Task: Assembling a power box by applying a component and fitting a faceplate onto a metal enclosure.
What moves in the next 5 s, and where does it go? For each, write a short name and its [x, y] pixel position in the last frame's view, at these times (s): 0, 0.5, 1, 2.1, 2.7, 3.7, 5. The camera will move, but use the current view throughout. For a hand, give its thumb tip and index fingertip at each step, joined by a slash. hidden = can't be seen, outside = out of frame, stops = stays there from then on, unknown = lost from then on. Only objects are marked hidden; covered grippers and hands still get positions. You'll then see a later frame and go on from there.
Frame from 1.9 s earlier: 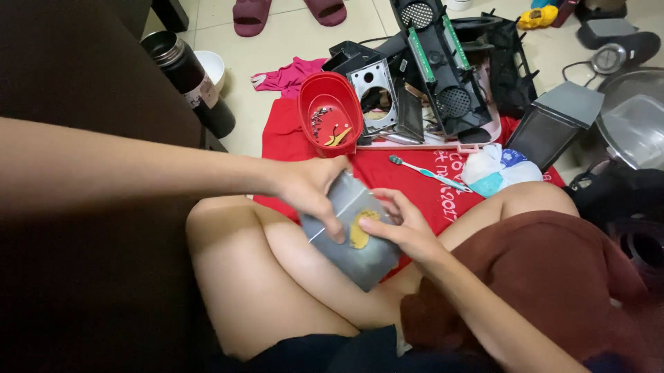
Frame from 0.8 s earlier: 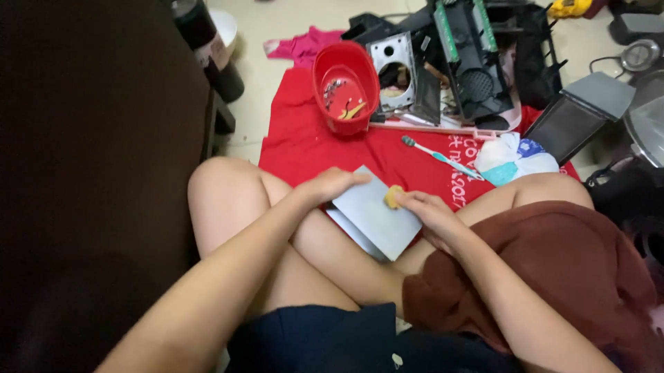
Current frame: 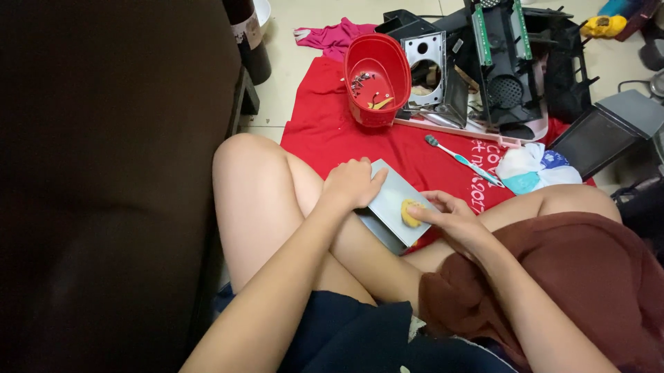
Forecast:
small yellow pad: [411, 212] [409, 206] [410, 209] [404, 208] [407, 213] [403, 217] [421, 197]
right hand: [411, 211]/[416, 197] [409, 203]/[413, 199] [404, 204]/[412, 198] [404, 205]/[410, 199] [405, 210]/[412, 197] [404, 217]/[410, 200] [424, 193]/[419, 196]

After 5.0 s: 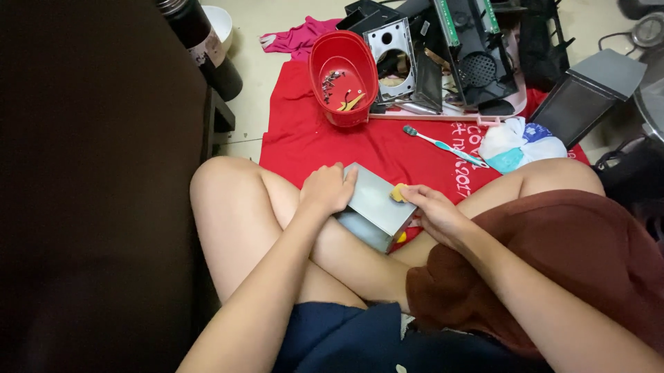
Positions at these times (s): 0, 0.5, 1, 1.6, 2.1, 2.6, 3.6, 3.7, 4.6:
grey box-shaped enclosure: [375, 207] [375, 205] [384, 176] [385, 179] [386, 186] stops
small yellow pad: [399, 193] [402, 201] [412, 184] [386, 182] [385, 185] [385, 185] [377, 185] [377, 184] [379, 175]
left hand: [354, 168]/[340, 175] [355, 166]/[342, 172] [355, 155]/[348, 168] [369, 169]/[379, 183] [375, 175]/[380, 182] [378, 172]/[381, 178] [363, 164]/[382, 192] [364, 162]/[383, 191] [362, 169]/[374, 193]
right hand: [401, 188]/[399, 191] [401, 197]/[401, 183] [412, 181]/[416, 179] [379, 187]/[398, 190] [377, 188]/[406, 184] [376, 238]/[382, 194] [373, 246]/[380, 181] [373, 247]/[380, 181] [375, 235]/[383, 172]

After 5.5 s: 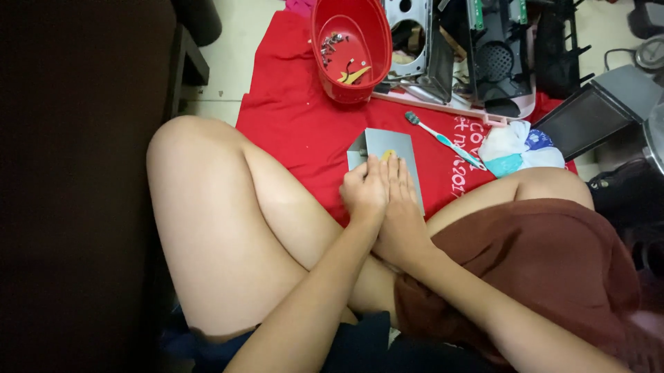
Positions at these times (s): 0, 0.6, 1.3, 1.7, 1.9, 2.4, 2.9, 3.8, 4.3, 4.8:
small yellow pad: [389, 157] [393, 157] [388, 144] [389, 144] [393, 148] [397, 149] [400, 154] [390, 148] [395, 182] [400, 197]
left hand: [374, 158]/[384, 175] [394, 153]/[392, 175] [373, 152]/[389, 170] [374, 154]/[386, 170] [377, 153]/[384, 170] [373, 155]/[382, 169] [371, 154]/[380, 175] [362, 151]/[376, 175] stops
right hand: [363, 223]/[384, 162] [366, 224]/[383, 166] [367, 220]/[379, 148] [365, 207]/[378, 146] [368, 203]/[390, 148] [375, 193]/[392, 149] [387, 188]/[396, 151] [377, 228]/[387, 152] [385, 270]/[390, 186] [393, 273]/[395, 201]

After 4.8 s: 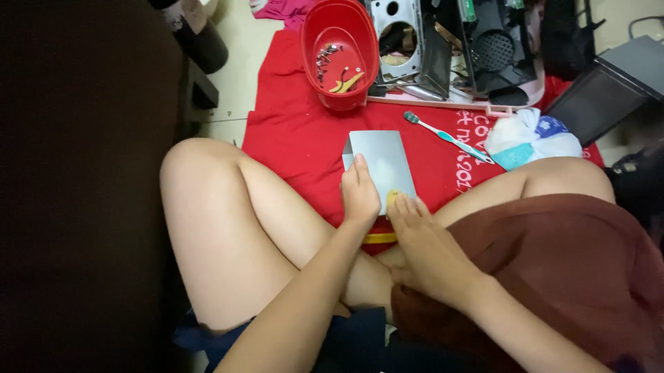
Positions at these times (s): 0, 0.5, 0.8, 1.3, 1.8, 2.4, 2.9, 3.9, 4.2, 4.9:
small yellow pad: [395, 199] [390, 172] [387, 173] [391, 195] [379, 187] [385, 178] [386, 152] [401, 198] [405, 196] hidden
right hand: [395, 276]/[390, 204] [382, 254]/[384, 178] [400, 210]/[382, 175] [407, 231]/[384, 200] [403, 222]/[379, 194] [402, 212]/[383, 182] [396, 183]/[382, 162] [390, 184]/[411, 184] [390, 185]/[412, 169] [370, 97]/[380, 103]

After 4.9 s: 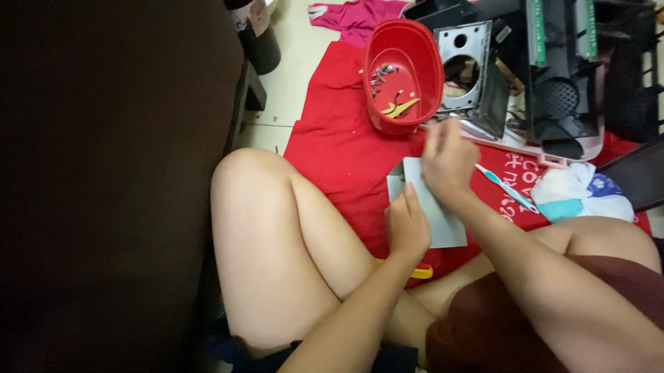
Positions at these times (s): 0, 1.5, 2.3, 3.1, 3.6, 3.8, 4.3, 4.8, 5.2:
grey box-shaped enclosure: [426, 204] [428, 201] [426, 199] [424, 200] [417, 196] [417, 195] [421, 198] stops
left hand: [404, 184]/[422, 206] [405, 183]/[420, 199] [400, 182]/[418, 207] [399, 183]/[417, 205] [395, 179]/[412, 197] [397, 178]/[413, 196] [400, 181]/[419, 198] [411, 181]/[425, 193] [415, 187]/[423, 202]
right hand: [431, 126]/[441, 134] [413, 143]/[418, 149] [429, 124]/[433, 139] [417, 136]/[431, 141] [424, 160]/[420, 148] [426, 167]/[424, 145] [422, 142]/[422, 128] [451, 200]/[461, 176] [451, 199]/[450, 195]

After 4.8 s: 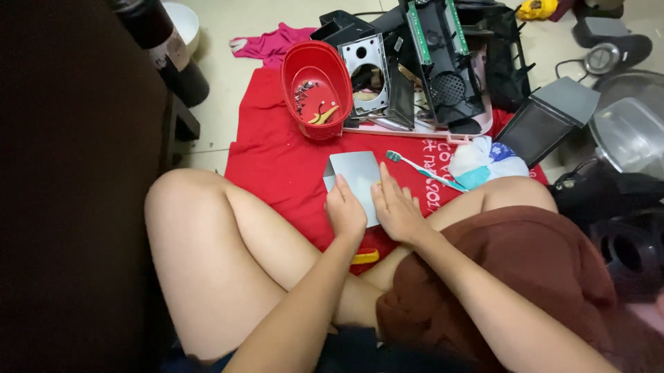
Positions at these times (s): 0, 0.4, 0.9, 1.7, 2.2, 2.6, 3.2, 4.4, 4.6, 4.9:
grey box-shaped enclosure: [354, 189] [357, 192] [378, 190] [400, 174] [369, 176] [369, 179] [378, 183] [384, 183] stops
small yellow pad: hidden hidden [417, 197] [431, 167] [399, 180] [398, 183] [398, 189] [402, 188] [395, 191] [400, 188]
left hand: [338, 175]/[355, 185] [346, 182]/[356, 195] [342, 176]/[352, 181] [408, 140]/[369, 162] [358, 162]/[344, 166] [363, 168]/[345, 172] [350, 193]/[353, 193] [354, 176]/[358, 191] stops
right hand: [376, 186]/[383, 165] [377, 185]/[379, 184] [414, 184]/[422, 193] [436, 152]/[432, 160] [391, 175]/[398, 171] [392, 181]/[399, 177] [398, 190]/[406, 184] [404, 189]/[416, 178] [396, 194]/[416, 168] [400, 191]/[428, 165]

